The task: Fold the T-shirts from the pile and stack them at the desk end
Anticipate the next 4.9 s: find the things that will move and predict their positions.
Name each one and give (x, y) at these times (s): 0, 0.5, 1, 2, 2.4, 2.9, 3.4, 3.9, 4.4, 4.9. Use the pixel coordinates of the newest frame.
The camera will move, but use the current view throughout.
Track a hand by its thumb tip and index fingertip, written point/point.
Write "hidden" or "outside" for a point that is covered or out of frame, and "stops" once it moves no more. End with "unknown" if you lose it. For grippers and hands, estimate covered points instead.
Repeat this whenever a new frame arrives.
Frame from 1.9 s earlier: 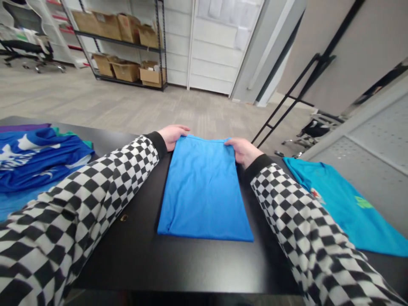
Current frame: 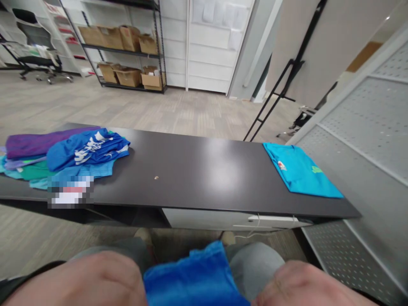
blue Yantai Marathon shirt: (200, 205) (199, 192) (199, 180) (194, 169) (171, 171) (174, 177) (199, 183) (205, 180) (219, 187) (233, 191)

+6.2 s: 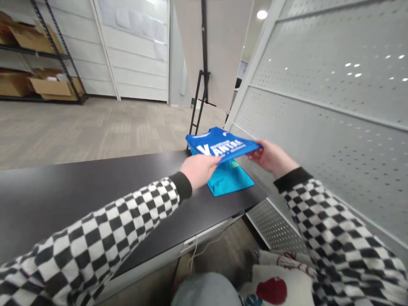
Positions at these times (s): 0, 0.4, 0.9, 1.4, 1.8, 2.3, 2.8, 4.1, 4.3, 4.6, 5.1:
blue Yantai Marathon shirt: (220, 145) (220, 170) (221, 174) (215, 178) stops
left hand: (216, 164)/(220, 162) (220, 194)/(221, 196) (228, 200)/(220, 199) (222, 184)/(213, 166) (210, 189)/(202, 170) (143, 211)/(150, 195) (9, 292)/(44, 254) unknown
right hand: (250, 153)/(251, 155) (250, 178)/(252, 180) (255, 182)/(257, 179) (223, 169)/(226, 161) (216, 174)/(220, 163) (224, 168)/(226, 159) (197, 173)/(195, 158) (129, 214)/(132, 209) (129, 215)/(132, 209) (128, 215)/(134, 209) (129, 211)/(133, 210)

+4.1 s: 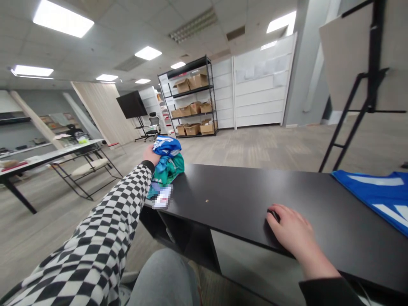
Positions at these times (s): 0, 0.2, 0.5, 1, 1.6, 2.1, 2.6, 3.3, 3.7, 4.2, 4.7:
green Suzhou Marathon T-shirt: (171, 168) (169, 165) (180, 172) (186, 169) (158, 140) (170, 149) (242, 192) (256, 211) (239, 210) (236, 209) (235, 210)
dark blue shirt with white print: (166, 146) (156, 141) (166, 167) (167, 164) (152, 166) hidden hidden hidden hidden hidden hidden
light blue T-shirt: (162, 166) (155, 163) (157, 184) (156, 172) (155, 157) (152, 179) stops
left hand: (162, 151)/(159, 148) (158, 155)/(155, 150) (159, 174)/(158, 172) (181, 178)/(181, 170) (147, 139)/(148, 143) (158, 113)/(162, 116) (201, 116)/(201, 118) (248, 210)/(235, 214) (209, 201)/(211, 200) (219, 210)/(218, 209) (218, 202)/(218, 192)
right hand: (271, 212)/(268, 211) (271, 212)/(269, 211) (271, 212)/(270, 212) (271, 210)/(270, 212) (270, 206)/(267, 207) (271, 205)/(268, 207) (282, 199)/(279, 193) (262, 204)/(256, 196) (258, 205)/(256, 206) (253, 207)/(254, 202) (252, 210)/(254, 202)

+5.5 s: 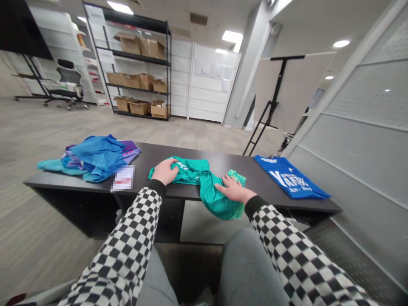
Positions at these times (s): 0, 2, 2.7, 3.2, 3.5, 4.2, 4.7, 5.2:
green Suzhou Marathon T-shirt: (204, 181) (199, 166) (198, 184) (205, 210) (208, 192) (207, 189) (209, 186) (209, 186)
left hand: (175, 167)/(176, 161) (161, 157)/(157, 158) (103, 138)/(111, 139) (174, 162)/(175, 163) (176, 158)/(176, 159) (180, 150)/(179, 146) (208, 163)/(204, 155) (207, 160)/(202, 151)
right hand: (215, 184)/(220, 177) (269, 121)/(266, 122) unknown

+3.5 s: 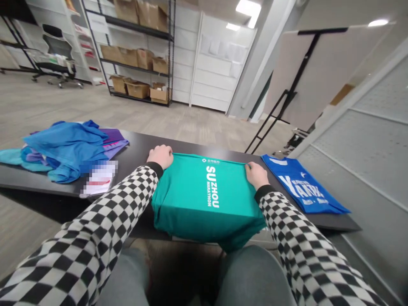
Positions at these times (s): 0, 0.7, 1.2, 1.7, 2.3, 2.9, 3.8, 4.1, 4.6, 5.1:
green Suzhou Marathon T-shirt: (205, 197) (207, 189) stops
left hand: (171, 154)/(171, 155) (176, 144)/(176, 139) (208, 162)/(204, 151) (207, 159)/(202, 147) (203, 156)/(196, 143) (204, 155)/(198, 146) stops
right hand: (246, 166)/(246, 168) (241, 153)/(241, 152) (215, 159)/(216, 151) (219, 157)/(224, 151) stops

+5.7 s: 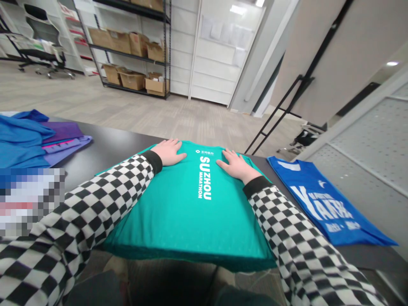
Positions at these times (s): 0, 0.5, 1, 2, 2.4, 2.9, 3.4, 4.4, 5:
green Suzhou Marathon T-shirt: (194, 202) (194, 202) (194, 202) (195, 203) (196, 203) (198, 203) (195, 204) (176, 199) (170, 199)
left hand: (186, 154)/(181, 142) (180, 156)/(178, 147) (166, 158)/(164, 147) (151, 150)/(150, 151) (135, 138)/(128, 138) (158, 147)/(152, 139) (162, 153)/(158, 142) (157, 153)/(153, 142) (150, 149)/(146, 140)

